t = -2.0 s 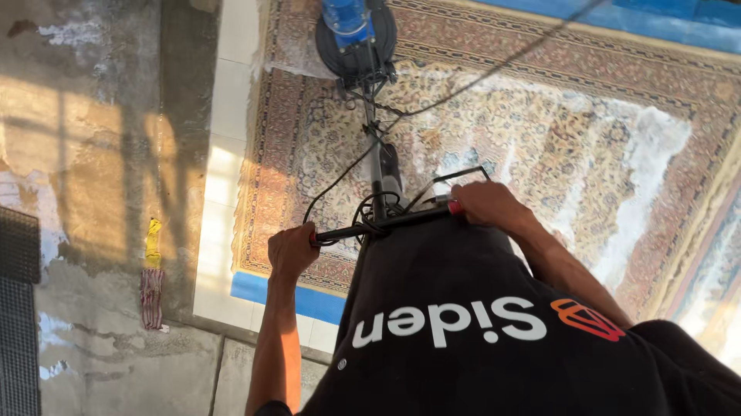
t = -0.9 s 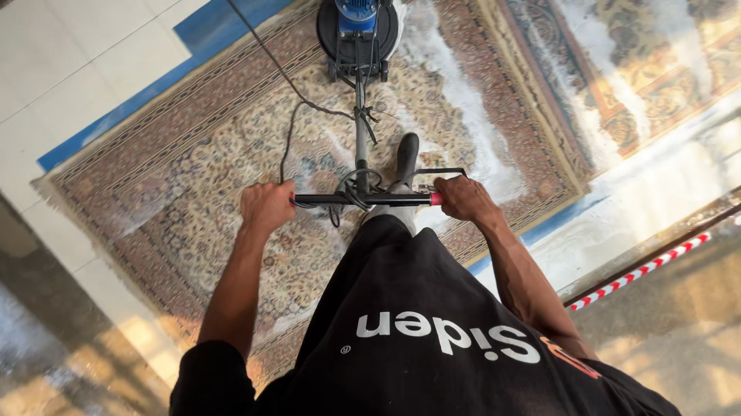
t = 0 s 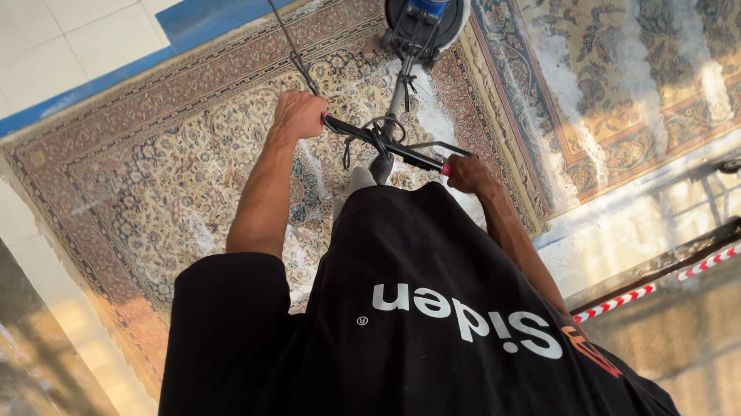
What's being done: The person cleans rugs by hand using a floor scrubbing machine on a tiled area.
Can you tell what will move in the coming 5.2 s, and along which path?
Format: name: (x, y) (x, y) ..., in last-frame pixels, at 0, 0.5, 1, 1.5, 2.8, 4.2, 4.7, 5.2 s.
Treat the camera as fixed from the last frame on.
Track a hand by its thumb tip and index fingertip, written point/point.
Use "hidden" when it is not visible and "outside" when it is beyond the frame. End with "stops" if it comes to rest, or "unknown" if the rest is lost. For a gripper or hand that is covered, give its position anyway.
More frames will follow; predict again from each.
blue and black floor scrubbing machine: (417, 37) (384, 112) (284, 185) (168, 286) outside (135, 322) (287, 262) (411, 173)
left hand: (316, 120)/(318, 116) (313, 232)/(309, 229) (271, 328)/(265, 325) (217, 380)/(208, 376) outside outside (247, 411)/(242, 406) (336, 318)/(330, 316)
right hand: (455, 177)/(453, 172) (436, 252)/(435, 243) (399, 284)/(402, 277) (325, 313)/(321, 306) (123, 299)/(129, 288) (283, 412)/(290, 397) (388, 390)/(389, 384) (478, 303)/(480, 300)

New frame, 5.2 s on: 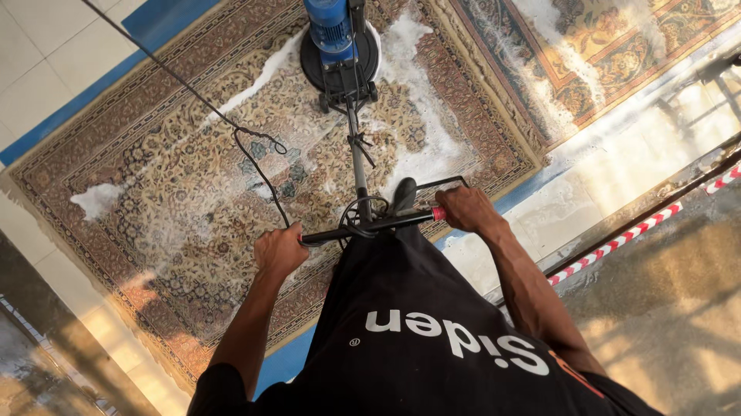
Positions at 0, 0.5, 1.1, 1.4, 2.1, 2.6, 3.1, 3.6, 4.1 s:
blue and black floor scrubbing machine: (344, 80) (406, 12) (474, 43) (469, 68) (348, 192) (239, 299) (117, 355) (41, 410) outside
left hand: (301, 247)/(295, 245) (354, 146)/(353, 144) (406, 169)/(405, 165) (420, 224)/(418, 216) (384, 313)/(381, 310) (317, 379)/(313, 380) outside outside outside
right hand: (445, 209)/(447, 206) (506, 145)/(504, 139) (547, 173)/(546, 166) (546, 210)/(546, 203) (501, 251)/(497, 246) (401, 293)/(393, 287) (281, 304)/(277, 301) (190, 341)/(186, 337) outside

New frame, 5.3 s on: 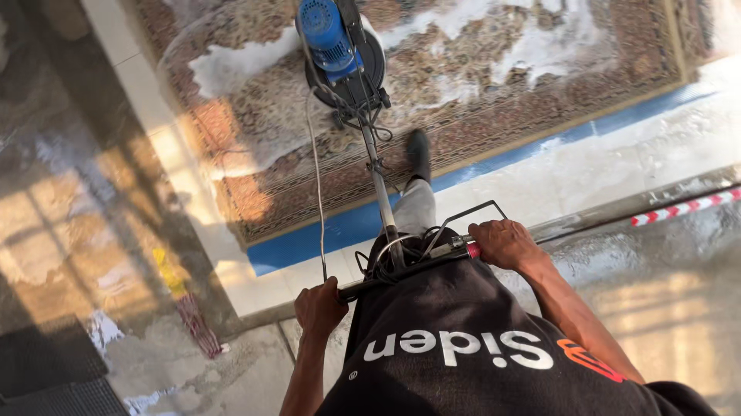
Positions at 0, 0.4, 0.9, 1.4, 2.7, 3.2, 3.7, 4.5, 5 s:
blue and black floor scrubbing machine: (351, 90) (461, 0) outside outside (622, 63) (495, 127) (352, 179) (199, 213) (183, 276)
left hand: (337, 294)/(334, 295) (392, 216)/(387, 217) (500, 109)/(494, 95) (639, 41)/(633, 35) (548, 221)/(548, 219) (489, 271)/(490, 270) (403, 282)/(404, 280) (289, 300)/(287, 301) (262, 383)/(259, 381)
right hand: (480, 244)/(479, 237) (559, 204)/(562, 193) (665, 138)/(668, 126) outside (691, 216)/(692, 209) (631, 206)/(624, 197) (501, 182)/(501, 176) (338, 175)/(343, 170) (326, 255)/(327, 252)

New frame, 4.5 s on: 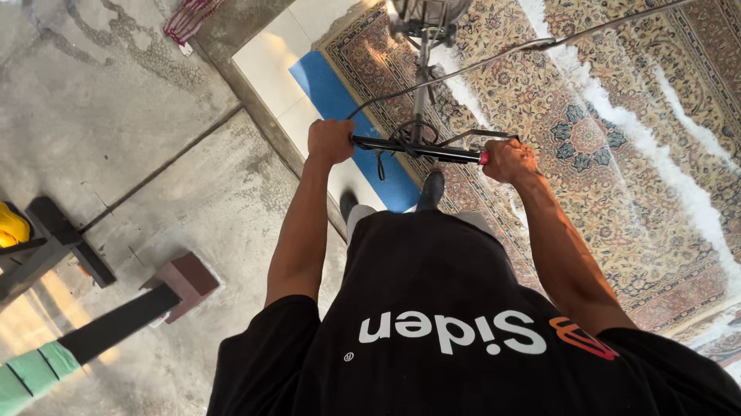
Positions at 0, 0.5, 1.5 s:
blue and black floor scrubbing machine: (427, 17) (344, 12) (427, 198)
left hand: (348, 143)/(346, 141) (244, 139)/(245, 135) (269, 260)/(267, 261)
right hand: (491, 159)/(494, 162) (401, 166)/(402, 166) (377, 353)/(382, 346)

